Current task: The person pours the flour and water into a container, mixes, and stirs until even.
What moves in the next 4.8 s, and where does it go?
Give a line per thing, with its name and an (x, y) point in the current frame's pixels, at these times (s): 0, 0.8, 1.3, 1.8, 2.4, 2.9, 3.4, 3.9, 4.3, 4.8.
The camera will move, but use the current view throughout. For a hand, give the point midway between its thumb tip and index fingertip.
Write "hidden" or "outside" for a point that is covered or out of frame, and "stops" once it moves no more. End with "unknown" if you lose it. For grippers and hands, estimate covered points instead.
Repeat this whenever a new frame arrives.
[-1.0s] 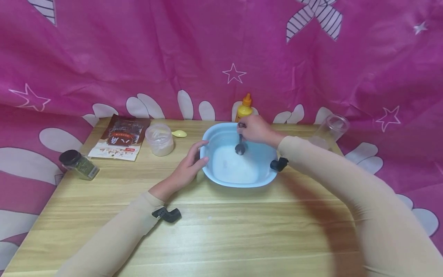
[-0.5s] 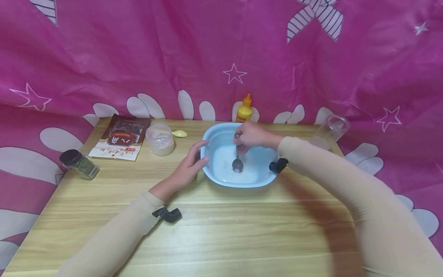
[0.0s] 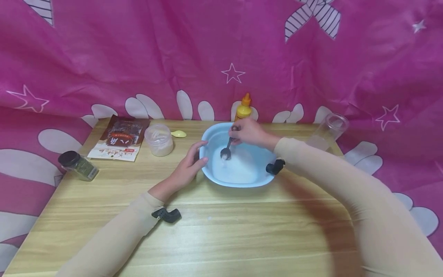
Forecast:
dark metal measuring spoon: (227, 150) (229, 163) (237, 149) (228, 168) (243, 143) (219, 153) (243, 169) (245, 170) (222, 165) (225, 143)
right hand: (224, 135) (225, 145) (232, 133) (224, 151) (235, 130) (216, 144) (231, 154) (230, 157) (217, 152) (220, 139)

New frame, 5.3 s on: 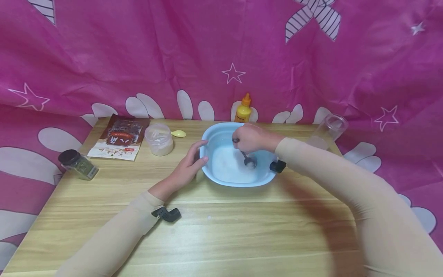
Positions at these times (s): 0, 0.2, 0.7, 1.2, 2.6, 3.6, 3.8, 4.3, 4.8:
dark metal measuring spoon: (248, 159) (236, 166) (234, 144) (238, 169) (226, 168) (221, 155) (230, 167) (239, 146) (241, 160)
right hand: (230, 147) (225, 151) (227, 134) (227, 154) (221, 152) (221, 145) (227, 151) (230, 135) (232, 144)

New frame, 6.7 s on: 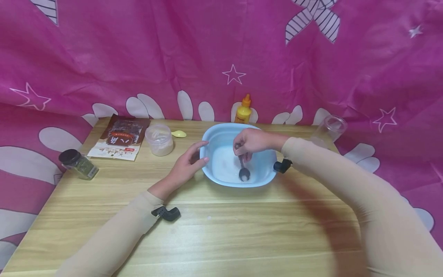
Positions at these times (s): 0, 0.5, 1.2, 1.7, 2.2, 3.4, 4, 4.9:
dark metal measuring spoon: (243, 169) (225, 169) (242, 146) (234, 171) (226, 147) (233, 146) (242, 156) (239, 147)
right hand: (232, 156) (221, 155) (232, 139) (224, 157) (223, 138) (227, 139) (231, 143) (229, 137)

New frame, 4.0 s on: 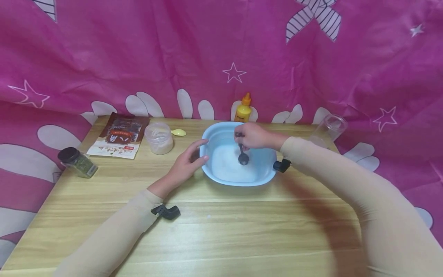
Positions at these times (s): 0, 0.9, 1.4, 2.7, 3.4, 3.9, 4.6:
dark metal measuring spoon: (242, 155) (239, 146) (237, 160) (240, 172) (229, 141) (245, 165) (230, 142)
right hand: (231, 142) (228, 136) (228, 144) (228, 158) (226, 138) (232, 151) (226, 137)

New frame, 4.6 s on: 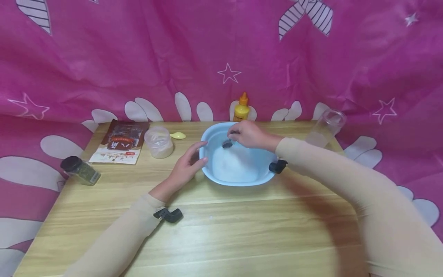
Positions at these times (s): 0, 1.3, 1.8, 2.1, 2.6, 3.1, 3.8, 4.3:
dark metal measuring spoon: (228, 142) (228, 152) (230, 146) (233, 143) (243, 131) (257, 130) (268, 129) (277, 130)
right hand: (224, 138) (222, 145) (225, 142) (229, 140) (243, 129) (259, 129) (271, 128) (280, 129)

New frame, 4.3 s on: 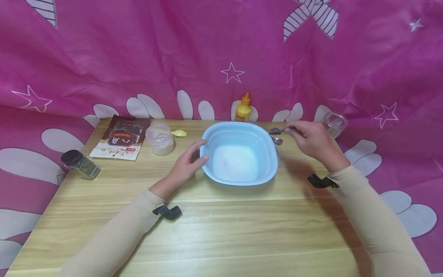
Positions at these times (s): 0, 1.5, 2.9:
dark metal measuring spoon: (279, 131) (289, 155) (288, 158)
right hand: (282, 129) (289, 164) (289, 171)

